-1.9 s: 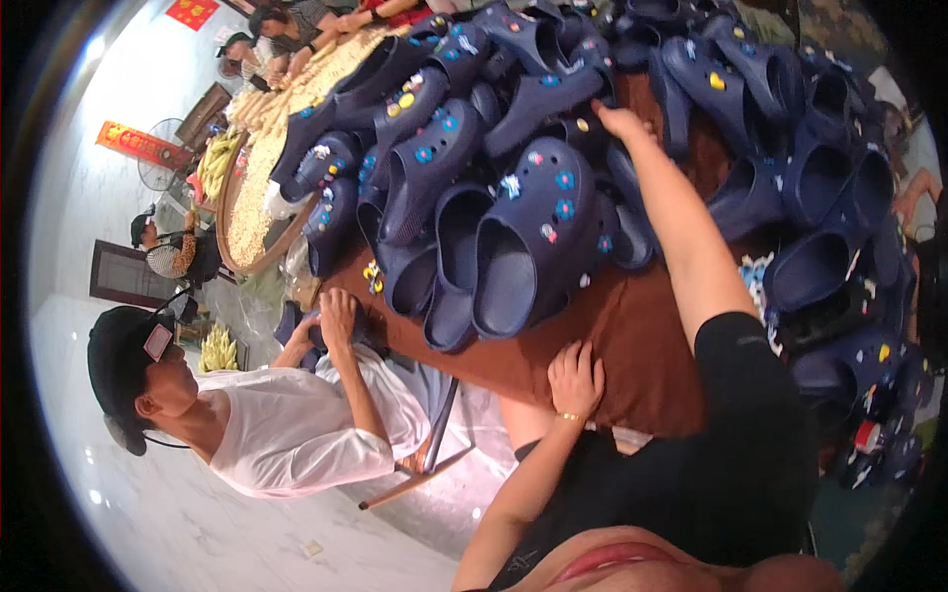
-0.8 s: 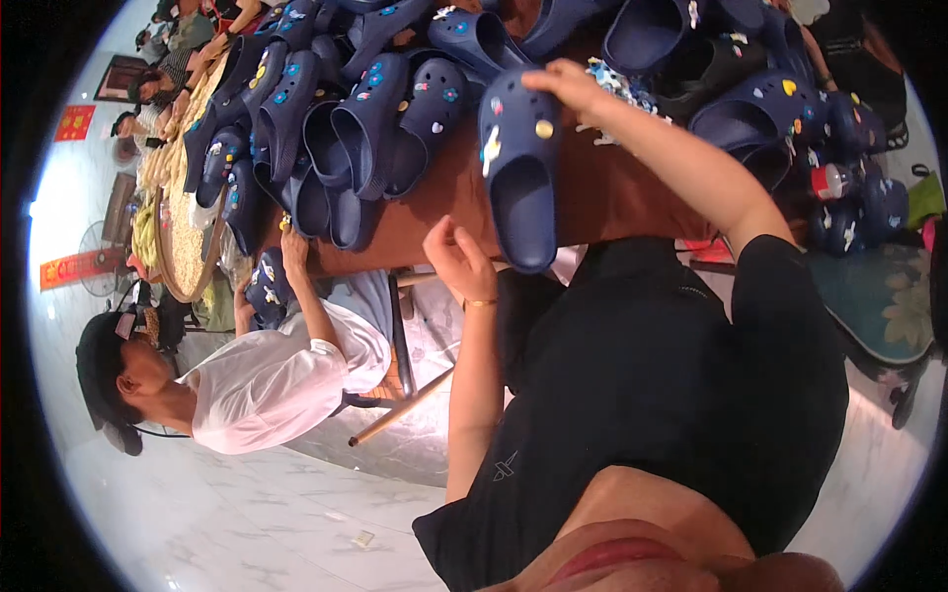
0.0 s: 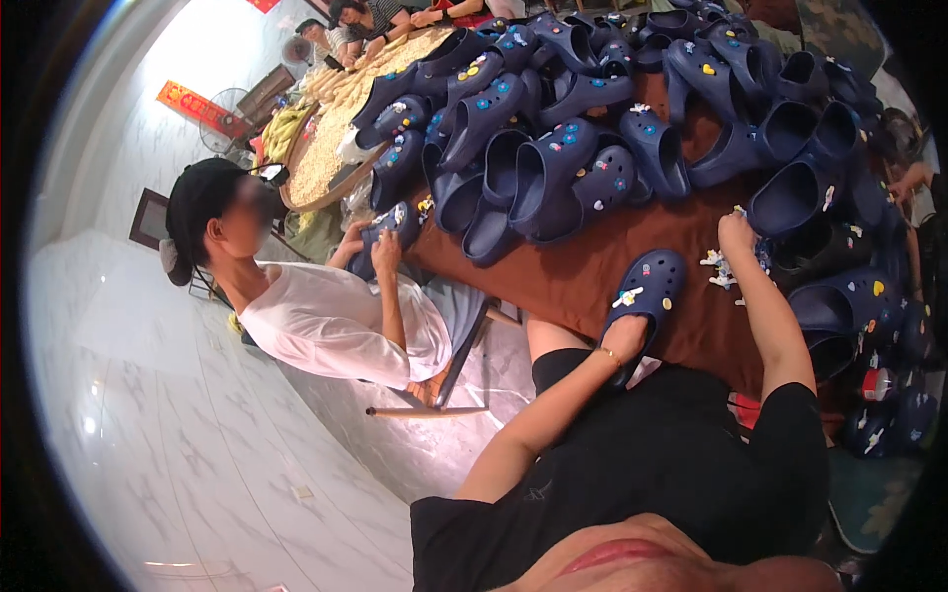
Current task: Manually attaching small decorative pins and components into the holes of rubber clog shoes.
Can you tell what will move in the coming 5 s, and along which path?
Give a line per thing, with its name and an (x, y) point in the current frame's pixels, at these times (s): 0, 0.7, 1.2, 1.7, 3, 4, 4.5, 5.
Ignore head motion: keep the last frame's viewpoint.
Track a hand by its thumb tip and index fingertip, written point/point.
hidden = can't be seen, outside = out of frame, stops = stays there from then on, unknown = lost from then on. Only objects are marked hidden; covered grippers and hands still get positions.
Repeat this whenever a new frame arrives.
navy clog with white and yellow charms: (641, 306) (639, 303) (640, 302) (642, 299) (833, 95) hidden hidden hidden
navy clog with white toe charm and blue flowers: (655, 151) (655, 151) (655, 151) (655, 151) (655, 151) (660, 155) (643, 262) (634, 281)
left hand: (643, 329)/(645, 320) (650, 328)/(647, 317) (651, 319)/(647, 307) (649, 325)/(640, 324) (623, 311)/(626, 292) (614, 291)/(618, 278) (622, 285)/(612, 261) (594, 300)/(602, 271)
right hand: (730, 224)/(732, 228) (675, 268)/(676, 266) (671, 266)/(683, 253) (687, 267)/(691, 271) (827, 138)/(840, 128) (667, 203)/(673, 194) (666, 304)/(668, 301) (719, 228)/(721, 229)

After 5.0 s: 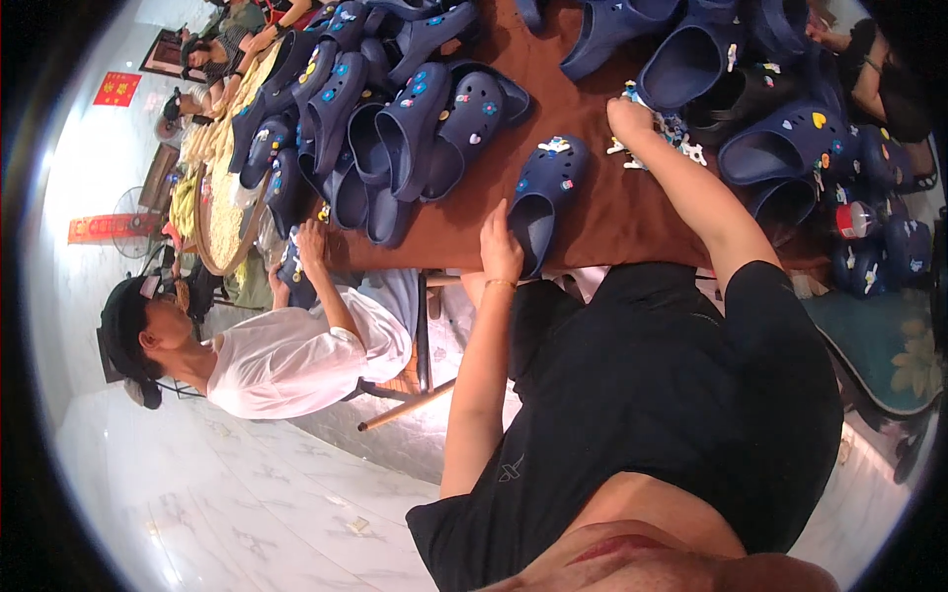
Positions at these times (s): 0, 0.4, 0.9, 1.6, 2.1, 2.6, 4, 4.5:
navy clog with white toe charm and blue flowers: (545, 200) (537, 195) (532, 207) (533, 210) (531, 164) outside outside outside
navy clog with lettering charm and blue flowers: (413, 129) (413, 129) (413, 129) (413, 129) (413, 129) (413, 129) (545, 188) (552, 193)
left hand: (512, 235)/(508, 203) (574, 206)/(556, 209) (574, 209)/(563, 218) (575, 209)/(566, 212) (545, 181)/(545, 188) (582, 200)/(560, 158) (536, 270)/(534, 241) (564, 204)/(558, 211)
right hand: (618, 112)/(621, 113) (573, 163)/(573, 155) (577, 170)/(574, 160) (579, 171)/(568, 147) (586, 250)/(591, 214) (575, 39)/(587, 36) (606, 174)/(598, 171) (639, 160)/(637, 159)

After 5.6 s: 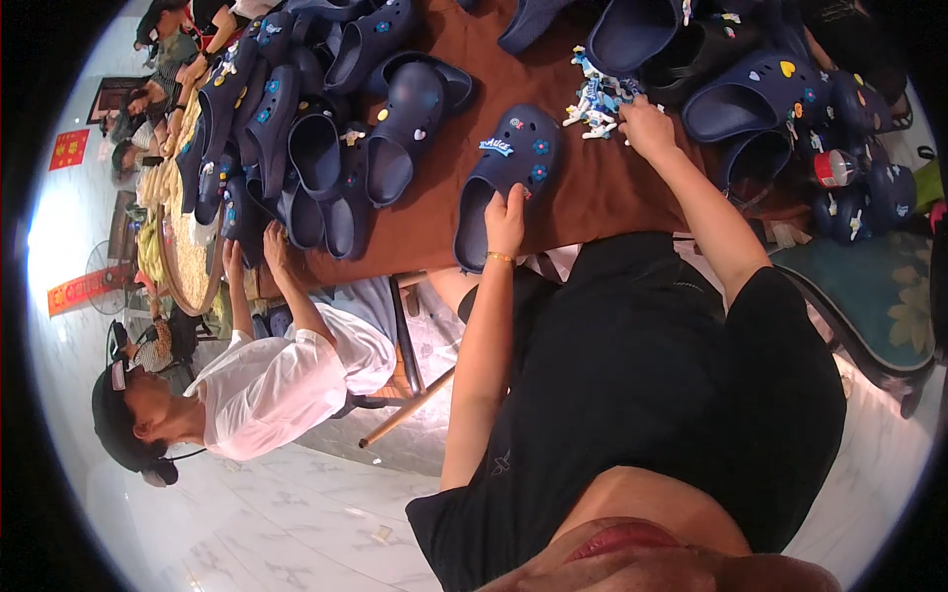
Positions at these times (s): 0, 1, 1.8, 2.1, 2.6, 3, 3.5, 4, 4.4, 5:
navy clog with lettering charm and blue flowers: (507, 178) (507, 179) (477, 155) (512, 110) (650, 27) (778, 5) (762, 33) stops
left hand: (520, 187)/(522, 190) (522, 189)/(526, 193) (485, 160)/(494, 151) (565, 168)/(554, 157) (490, 185)/(486, 169) (476, 201)/(468, 186) (490, 202)/(481, 186) (492, 202)/(483, 187) (491, 189)/(478, 173) (786, 447)/(827, 392)
right hand: (625, 131)/(628, 120) (532, 128)/(537, 108) (554, 221)/(549, 188) (550, 204)/(549, 170) (630, 108)/(628, 97) (779, 56)/(789, 55) (776, 58)/(795, 48) unknown

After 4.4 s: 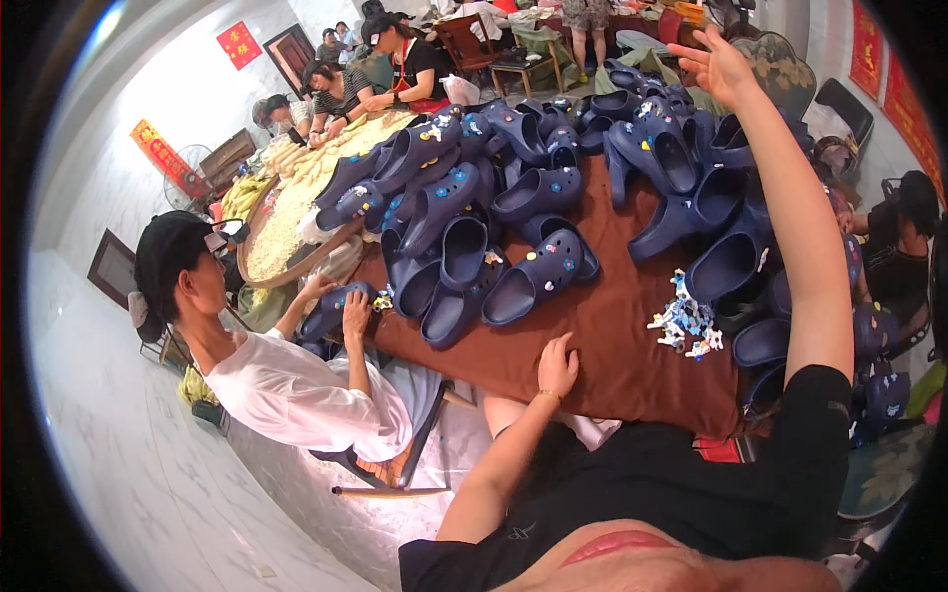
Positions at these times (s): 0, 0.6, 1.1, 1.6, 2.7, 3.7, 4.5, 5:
navy clog with yellow, pink and flower charms: (535, 277) (535, 277) (535, 277) (535, 277) (579, 354) (572, 358) (575, 361) (582, 350)
white cartoon shoe charm: hidden hidden hidden hidden hidden (626, 307) (606, 333) (599, 312)
left hand: (573, 354)/(570, 338) (777, 502)/(802, 456) (807, 492)/(803, 477) (752, 551)/(768, 528) (568, 377)/(571, 372) (578, 353)/(580, 346) (578, 358)/(576, 351) (592, 341)/(594, 332)
right hand: (712, 29)/(697, 33) (697, 21)/(694, 34) (695, 47)/(699, 59) (591, 239)/(596, 228) (644, 339)/(647, 332) (631, 309)/(632, 308) (608, 336)/(606, 313) (616, 375)/(622, 365)

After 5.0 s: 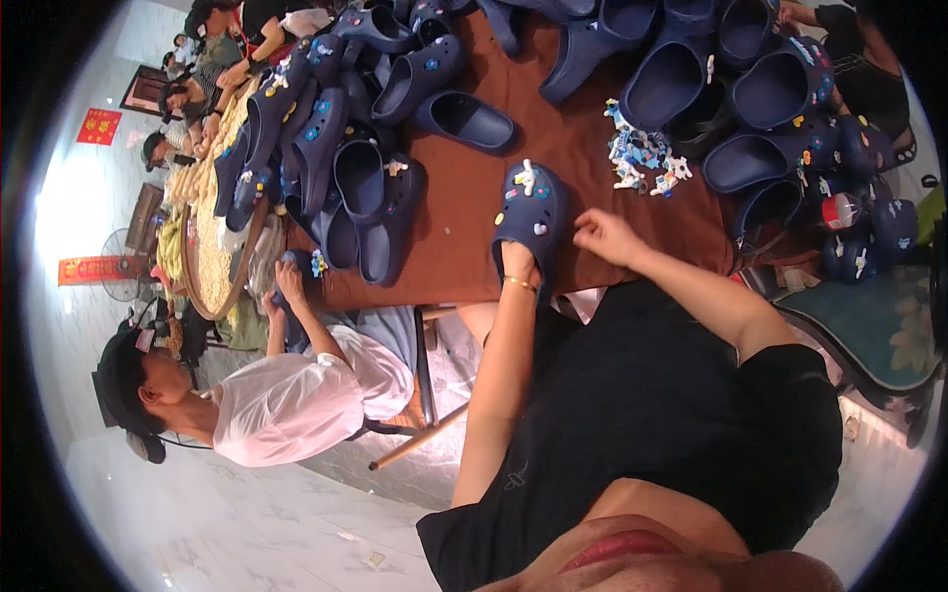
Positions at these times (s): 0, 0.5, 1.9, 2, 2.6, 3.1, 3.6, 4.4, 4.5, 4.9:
navy clog with yellow, pink and flower charms: (527, 222) (529, 228) (528, 239) (525, 238) (518, 247) (527, 242) (496, 226) (506, 67) (498, 30) (499, 66)
white cartoon shoe charm: (526, 178) (555, 176) (550, 200) (540, 195) (538, 200) (550, 195) (489, 182) (502, 20) outside hidden
left hand: (530, 214)/(530, 201) (556, 217)/(555, 201) (559, 242)/(559, 229) (556, 235)/(557, 221) (558, 232)/(555, 220) (569, 233)/(567, 223) (520, 204)/(530, 193) (511, 243)/(498, 232) stops
right hand: (574, 239)/(578, 224) (567, 178)/(557, 151) (553, 199)/(562, 187) (547, 197)/(556, 184) (555, 208)/(551, 192) (559, 213)/(562, 191) (560, 244)/(563, 206) (547, 122)/(561, 99) (545, 81)/(562, 61) (532, 98)/(536, 72)

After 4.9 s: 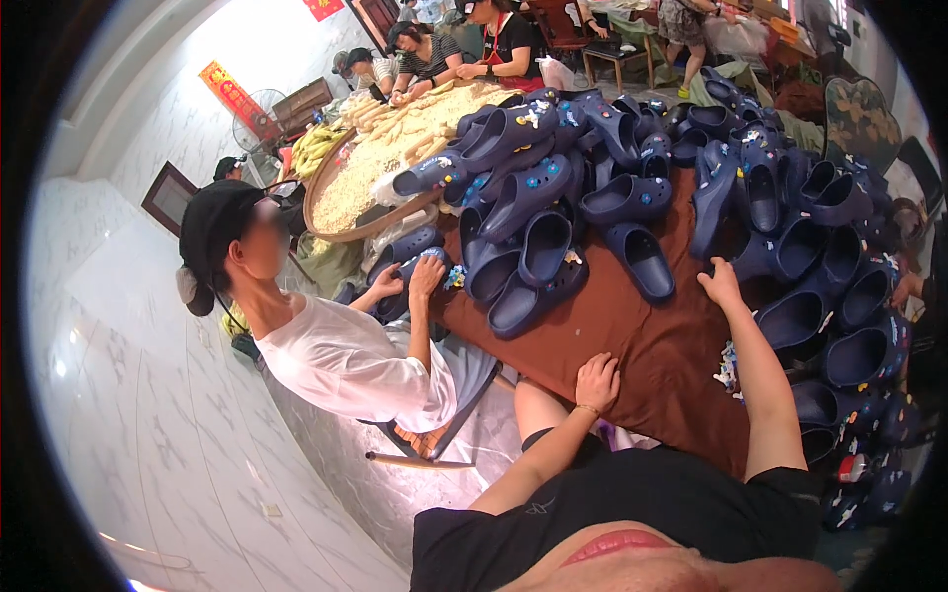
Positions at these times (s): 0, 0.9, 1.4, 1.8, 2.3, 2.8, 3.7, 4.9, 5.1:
plain navy clog: (640, 260) (640, 260) (640, 260) (641, 269) (641, 311) (644, 358) stops
left hand: (619, 374)/(617, 360) (620, 378)/(617, 363) (619, 369)/(618, 356) (618, 384)/(617, 370) (622, 354)/(605, 334) (607, 365)/(617, 341) (646, 353)/(652, 347) (635, 359)/(642, 349) (628, 353)/(636, 348)
right hand: (704, 276)/(717, 257) (625, 399)/(605, 405) (653, 328)/(650, 330) (657, 302)/(660, 312) (643, 379)/(646, 393) (724, 379)/(727, 367) (742, 351)/(744, 350) (674, 343)/(691, 336) (695, 350)/(704, 338)

